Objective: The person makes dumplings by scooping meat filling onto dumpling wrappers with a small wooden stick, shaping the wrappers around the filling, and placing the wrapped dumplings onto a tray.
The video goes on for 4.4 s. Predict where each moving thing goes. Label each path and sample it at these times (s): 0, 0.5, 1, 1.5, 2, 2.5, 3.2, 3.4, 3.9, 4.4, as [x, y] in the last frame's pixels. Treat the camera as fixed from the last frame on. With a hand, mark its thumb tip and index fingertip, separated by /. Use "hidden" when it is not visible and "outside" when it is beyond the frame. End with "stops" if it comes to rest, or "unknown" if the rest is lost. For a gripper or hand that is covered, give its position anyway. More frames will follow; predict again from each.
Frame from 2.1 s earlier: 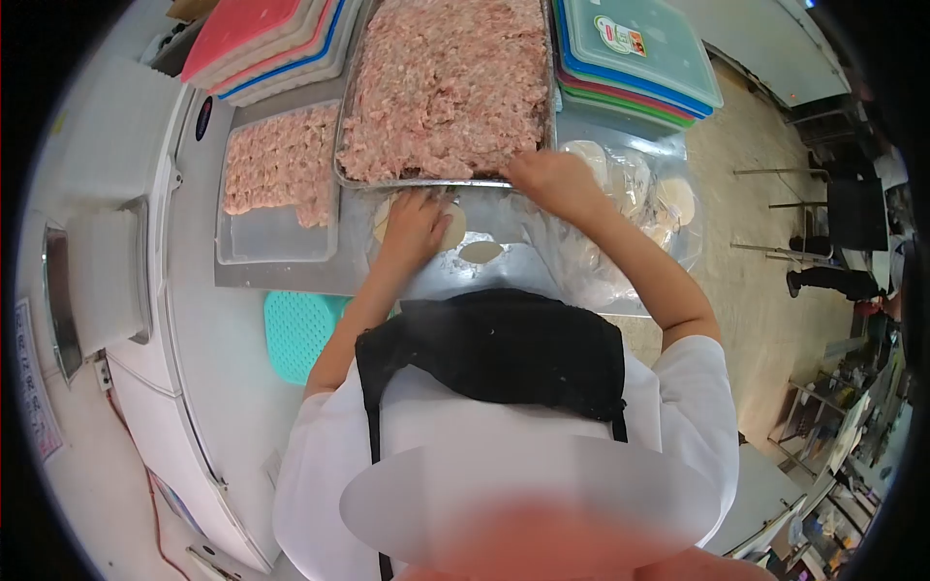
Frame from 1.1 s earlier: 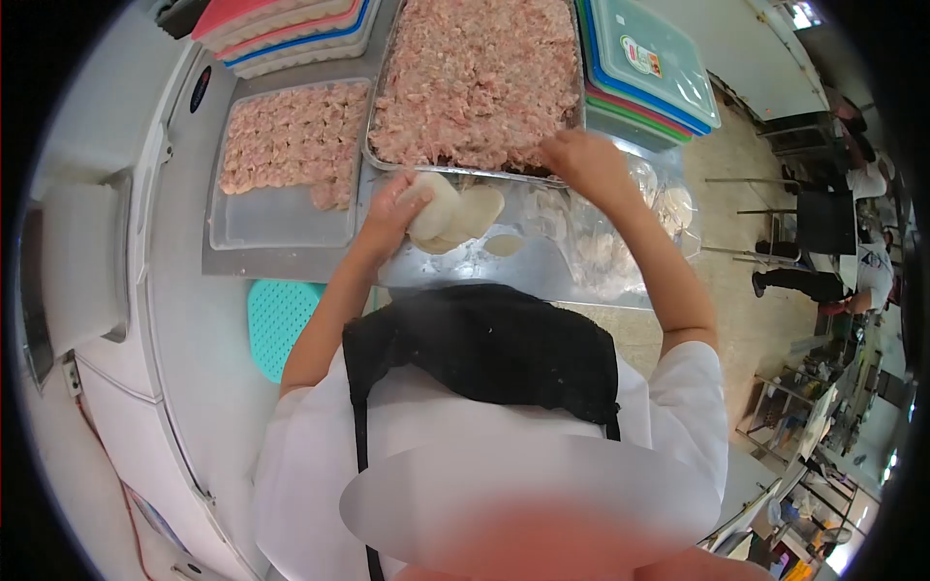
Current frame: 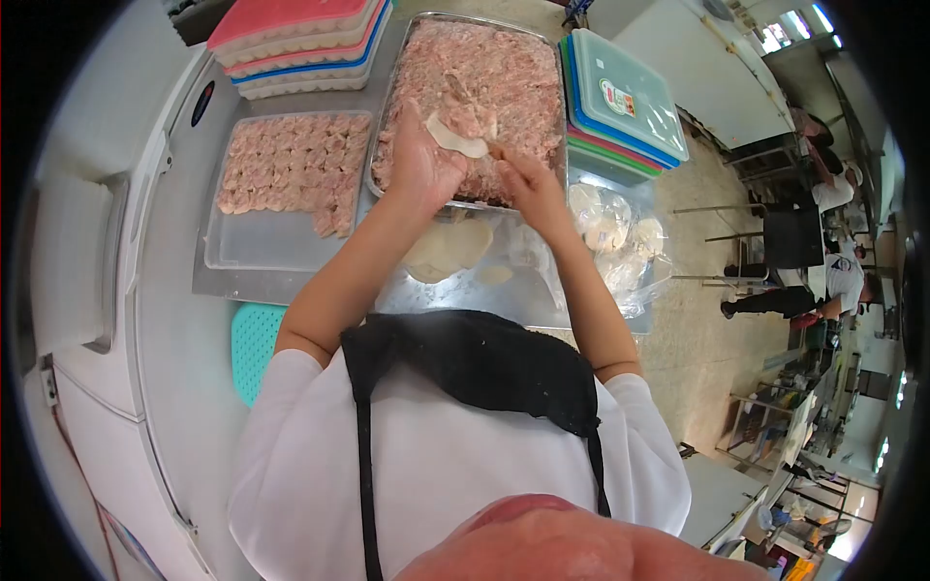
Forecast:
small wooden stick: [487, 142] [509, 147] [534, 137] [546, 148] [545, 143] [541, 145] [510, 160] [567, 149] [512, 141] [561, 158]
round dumpling wrapper: [452, 138] [447, 136] [494, 121] [499, 128] [518, 121] [504, 132] [463, 137] [469, 128] [473, 129] [485, 133]
left hand: [412, 101]/[461, 101] [398, 99]/[445, 96] [501, 132]/[483, 78] [505, 146]/[510, 119] [502, 141]/[521, 69] [510, 155]/[505, 123] [475, 159]/[477, 134] [477, 153]/[480, 115] [484, 148]/[482, 121] [507, 158]/[496, 114]
right hand: [502, 165]/[496, 156] [559, 175]/[552, 160] [563, 155]/[555, 175] [583, 168]/[574, 153] [576, 164]/[568, 178] [578, 178]/[567, 166] [552, 188]/[546, 177] [569, 176]/[562, 161] [555, 170]/[550, 155] [595, 177]/[586, 166]

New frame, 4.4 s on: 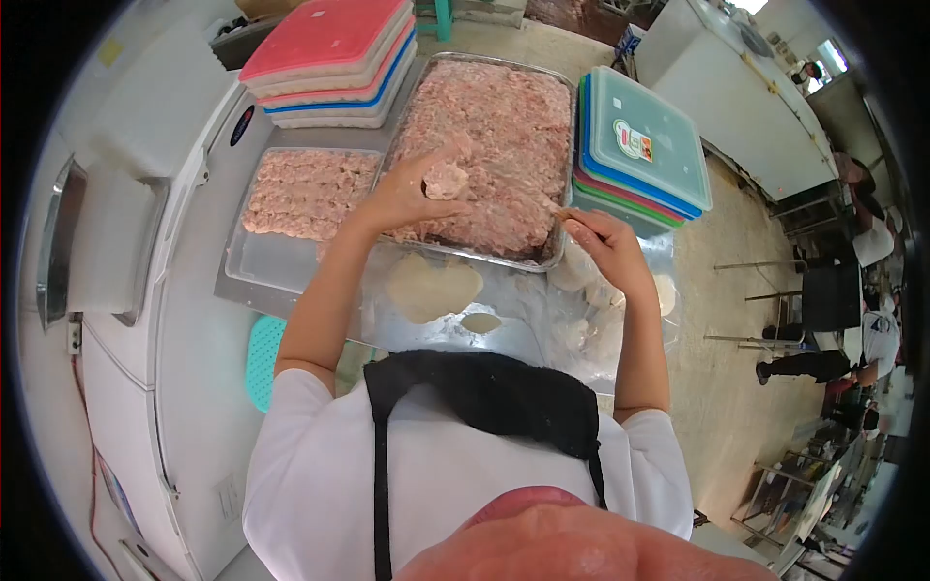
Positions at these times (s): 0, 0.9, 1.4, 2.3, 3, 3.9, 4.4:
small wooden stick: [535, 206] [501, 222] [411, 233] [440, 299] [433, 289] [510, 192] [490, 222]
round dumpling wrapper: [445, 182] [453, 205] [370, 217] [288, 250] [312, 242] stops
round dumpling wrapper: hidden hidden hidden hidden hidden [464, 283] [444, 285]
left hand: [469, 207]/[466, 161] [469, 229]/[465, 184] [394, 243]/[392, 206] [290, 260]/[288, 225] [313, 256]/[304, 222] [464, 308]/[472, 288] [439, 271]/[438, 267]
right hand: [570, 228]/[564, 215] [545, 246]/[540, 231] [459, 265]/[458, 246] [438, 344]/[437, 331] [436, 334]/[434, 324] [529, 206]/[537, 210] [503, 227]/[511, 225]

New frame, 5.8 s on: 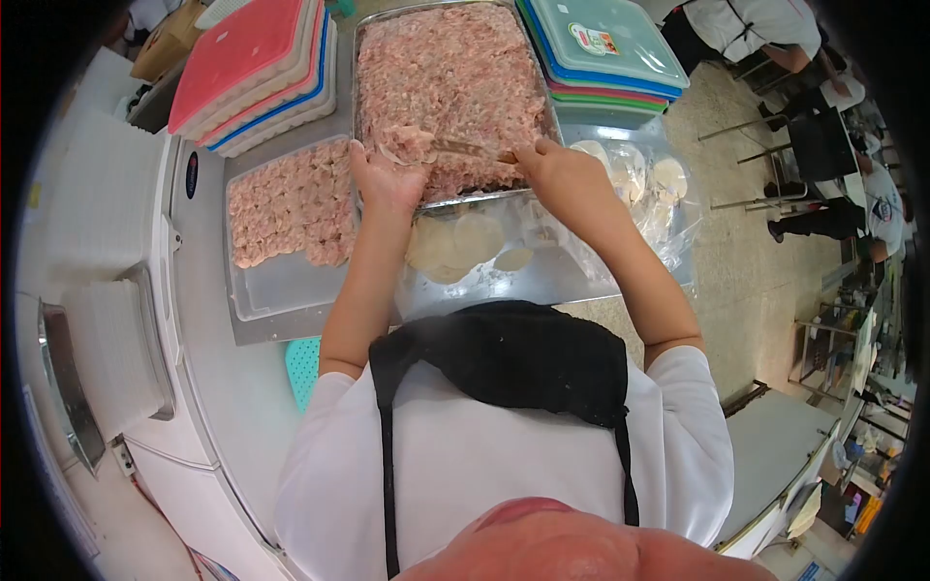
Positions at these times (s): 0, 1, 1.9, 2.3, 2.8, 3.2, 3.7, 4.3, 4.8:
small wooden stick: [477, 151] [511, 134] [507, 159] [470, 167] [400, 234] [458, 241] [471, 170] [499, 85] [506, 69]
round dumpling wrapper: [404, 147] [453, 134] [449, 159] [384, 188] [263, 273] [290, 270] [301, 260] stops
left hand: [355, 139]/[394, 122] [481, 155]/[485, 116] [478, 184]/[467, 131] [406, 200]/[388, 165] [278, 291]/[258, 262] [301, 280]/[274, 254] [316, 268]/[290, 239] [484, 257]/[479, 233] [460, 237]/[462, 225]
right hand: [528, 171]/[519, 159] [556, 147]/[534, 133] [558, 172]/[545, 155] [535, 191]/[524, 170] [429, 261]/[429, 239] [482, 281]/[478, 267] [510, 192]/[514, 201] [531, 94]/[531, 96] [533, 77]/[536, 78]

